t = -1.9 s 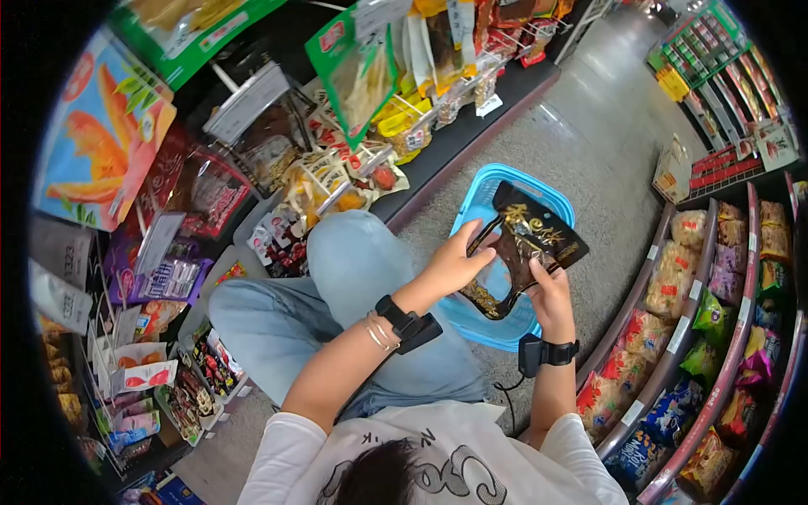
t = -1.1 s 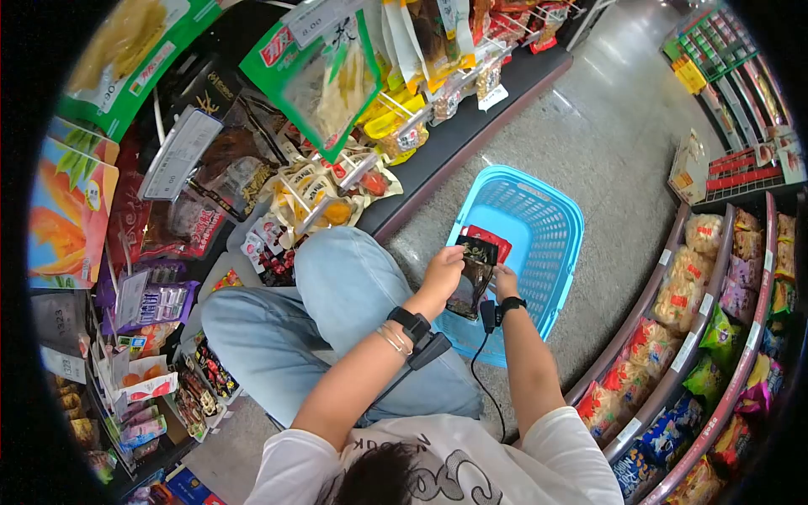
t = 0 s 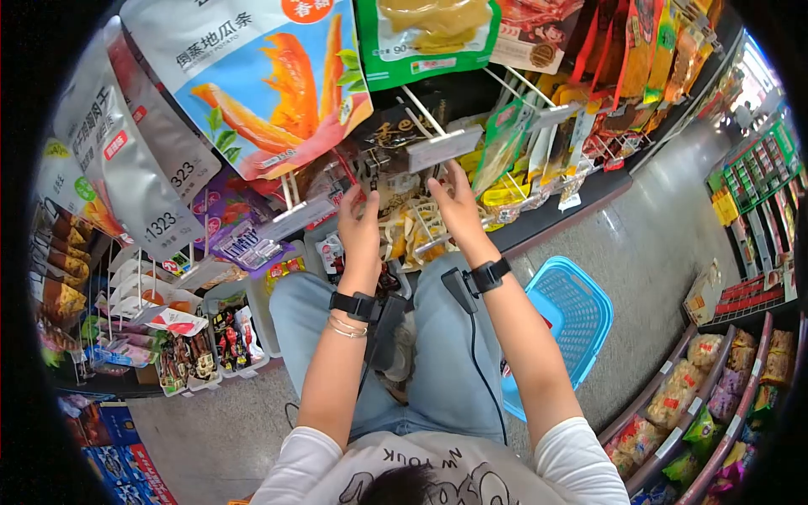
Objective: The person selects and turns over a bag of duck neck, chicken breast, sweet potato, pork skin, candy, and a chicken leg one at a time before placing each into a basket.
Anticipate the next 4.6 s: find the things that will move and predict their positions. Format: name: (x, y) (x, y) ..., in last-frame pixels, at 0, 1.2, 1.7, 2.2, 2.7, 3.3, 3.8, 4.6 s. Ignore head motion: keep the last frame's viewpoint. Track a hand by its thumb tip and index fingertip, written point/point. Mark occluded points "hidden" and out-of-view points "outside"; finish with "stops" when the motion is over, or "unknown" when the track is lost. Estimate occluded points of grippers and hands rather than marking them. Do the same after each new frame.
black and gold duck leg pack: (398, 164) (436, 231) (406, 290) (398, 292) (399, 292) (410, 291) (375, 278) (388, 289)
left hand: (374, 194)/(362, 187) (396, 249)/(401, 253) (385, 302)/(390, 294) (376, 300)/(381, 296) (368, 293)/(382, 298) (375, 292)/(373, 273) (358, 292)/(366, 280) (359, 294)/(369, 291)
right hand: (431, 182)/(448, 161) (473, 256)/(475, 246) (417, 315)/(426, 289) (410, 316)/(417, 293) (413, 317)/(419, 294) (408, 322)/(411, 290) (398, 331)/(403, 289) (412, 311)/(423, 284)

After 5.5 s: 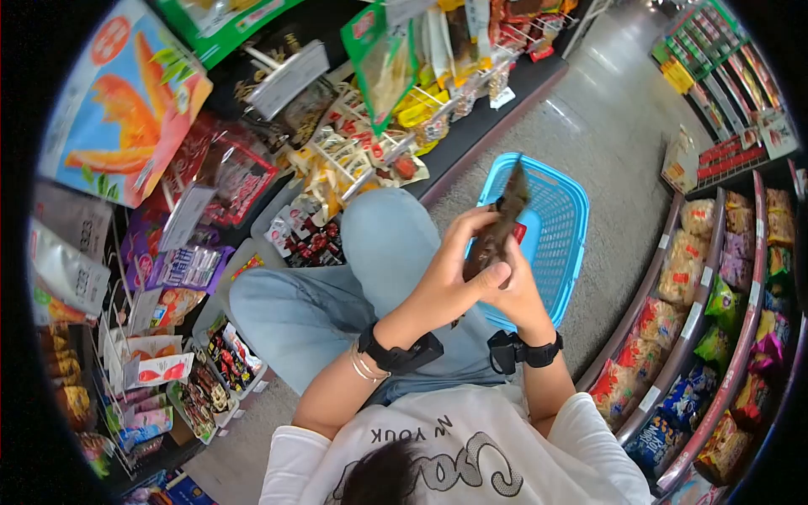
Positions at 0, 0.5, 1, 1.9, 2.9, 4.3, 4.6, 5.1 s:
black and gold duck leg pack: (500, 221) (561, 228) (508, 228) hidden hidden hidden hidden (481, 246)
black and gold duck leg pack: (293, 101) (293, 101) (293, 101) (293, 101) (290, 113) (335, 160) (346, 203) (338, 250)
left hand: (503, 267)/(494, 216) (551, 234)/(548, 222) (512, 238)/(513, 238) (323, 154)/(321, 141) (250, 135)/(260, 134) (243, 176)/(260, 171) (287, 210)/(291, 199) (298, 268)/(296, 250)
right hand: (470, 291)/(493, 217) (547, 253)/(549, 236) (506, 245)/(505, 242) (385, 165)/(376, 147) (293, 106)/(319, 69) (337, 156)/(354, 113) (350, 200)/(364, 161) (335, 265)/(338, 239)

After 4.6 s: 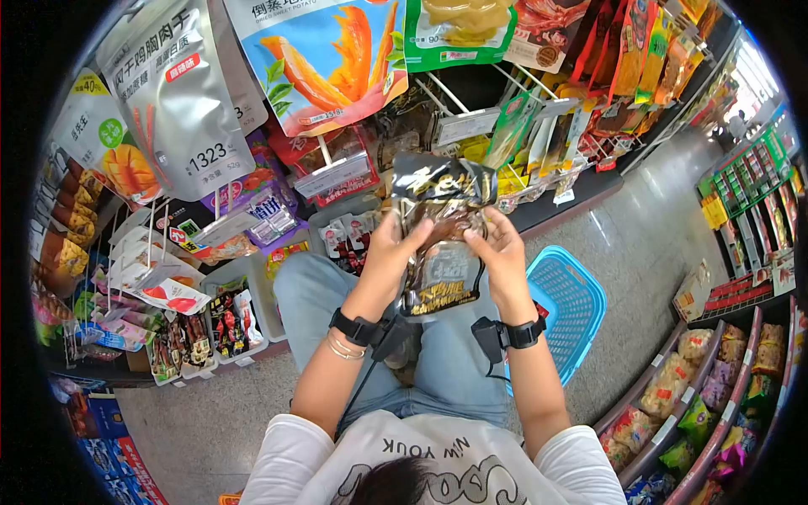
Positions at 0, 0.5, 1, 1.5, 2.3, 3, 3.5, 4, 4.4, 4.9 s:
black and gold duck leg pack: (441, 235) (413, 269) (420, 273) (401, 254) (386, 275) (399, 278) (399, 278) (404, 276) (469, 265) (566, 285)
left hand: (425, 218)/(424, 211) (398, 268)/(396, 253) (404, 276)/(402, 256) (430, 297)/(390, 241) (369, 262)/(369, 253) (366, 257)/(377, 271) (365, 257)/(378, 274) (374, 257)/(386, 271) (440, 274)/(437, 249) (546, 281)/(549, 266)
right hand: (468, 234)/(482, 210) (427, 278)/(432, 259) (427, 293)/(425, 256) (393, 299)/(408, 252) (413, 285)/(414, 264) (421, 278)/(421, 261) (422, 279)/(421, 262) (428, 278)/(426, 262) (487, 269)/(489, 253) (555, 288)/(577, 272)

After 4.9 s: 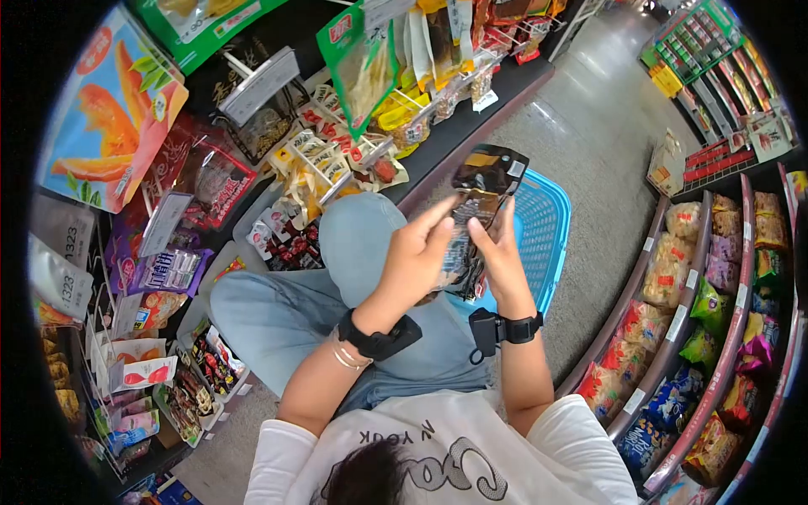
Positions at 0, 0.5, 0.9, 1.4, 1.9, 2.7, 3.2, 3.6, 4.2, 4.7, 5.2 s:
black and gold duck leg pack: (475, 221) (532, 237) (512, 248) (478, 241) (471, 238) (469, 251) stops
silver dried chicken breast pouch: (57, 278) (57, 278) (57, 278) (57, 278) (57, 278) (57, 278) (57, 278) hidden hidden (178, 327) (215, 313)
left hand: (451, 221)/(454, 198) (526, 286)/(530, 249) (505, 270)/(503, 253) (488, 259)/(491, 250) (483, 241)/(486, 235) (265, 175)/(269, 163) (106, 322)/(111, 305) (50, 330)/(48, 308) (72, 385)/(61, 355) (192, 364)/(187, 341) (222, 350)/(223, 335)
right hand: (471, 222)/(503, 189) (532, 246)/(523, 236) (516, 248)/(519, 240) (477, 246)/(482, 240) (488, 243)/(491, 241) (308, 165)/(303, 153) (113, 259)/(108, 219) (61, 296)/(55, 243) (75, 368)/(61, 314) (212, 372)/(204, 341) (239, 353)/(236, 326)

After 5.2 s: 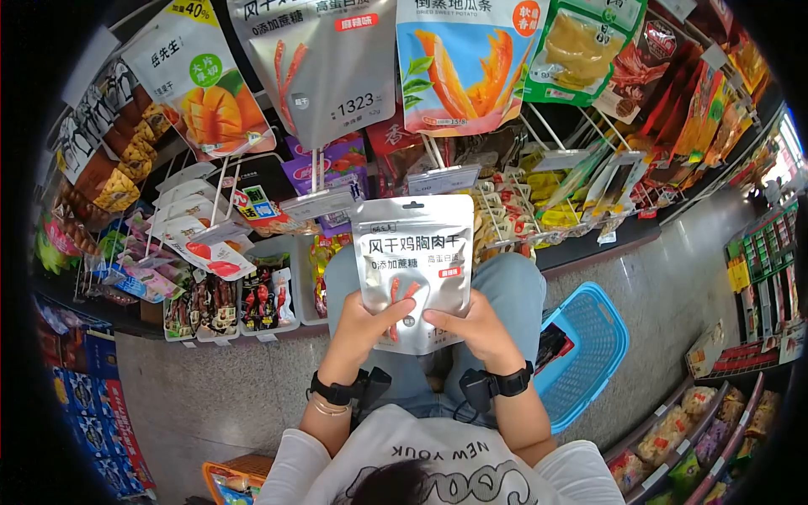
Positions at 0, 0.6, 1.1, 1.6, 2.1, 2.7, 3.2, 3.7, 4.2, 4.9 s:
silver dried chicken breast pouch: (414, 273) (445, 258) (415, 264) (425, 267) (512, 276) (619, 338) (612, 364) (584, 378) (550, 385) (554, 392)
left hand: (410, 304)/(406, 293) (443, 311)/(415, 267) (400, 277)/(408, 275) (408, 283)/(415, 278) (503, 291)/(510, 275) (607, 326)/(599, 306) (605, 345)/(604, 345) (593, 354)/(595, 349) (604, 324)/(605, 322) (533, 256)/(536, 252)
right hand: (428, 316)/(426, 294) (436, 302)/(444, 279) (452, 294)/(459, 268) (456, 296)/(457, 276) (503, 303)/(511, 266) (627, 356)/(620, 339) (629, 377)/(633, 368) (595, 385)/(596, 382) (557, 390)/(558, 392) (593, 325)/(597, 321)

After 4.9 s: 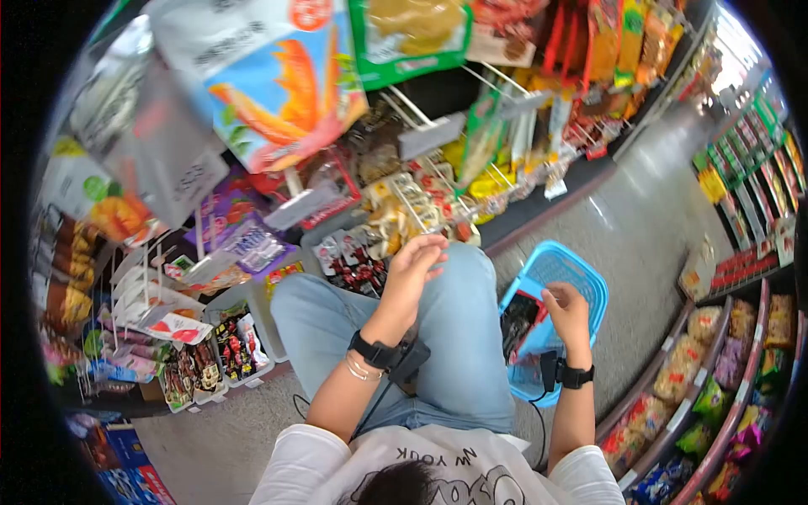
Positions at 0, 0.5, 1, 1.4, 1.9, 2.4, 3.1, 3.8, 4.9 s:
silver dried chicken breast pouch: (158, 145) (158, 145) (156, 134) (145, 177) (175, 221) (301, 292) (339, 296) (329, 279) (358, 289)
left hand: (436, 248)/(442, 241) (176, 270)/(182, 251) (125, 222)/(121, 201) (113, 277)/(108, 245) (160, 311)/(144, 268) (305, 338)/(291, 307) (339, 328)/(335, 312) (347, 308)/(340, 285) (343, 307)/(353, 293)
right hand: (545, 295)/(550, 288) (229, 236)/(231, 183) (190, 195)/(201, 152) (168, 239)/(176, 192) (207, 288)/(214, 230) (321, 335)/(322, 304) (352, 328)/(351, 306) (349, 333)/(345, 303) (372, 301)/(387, 264)

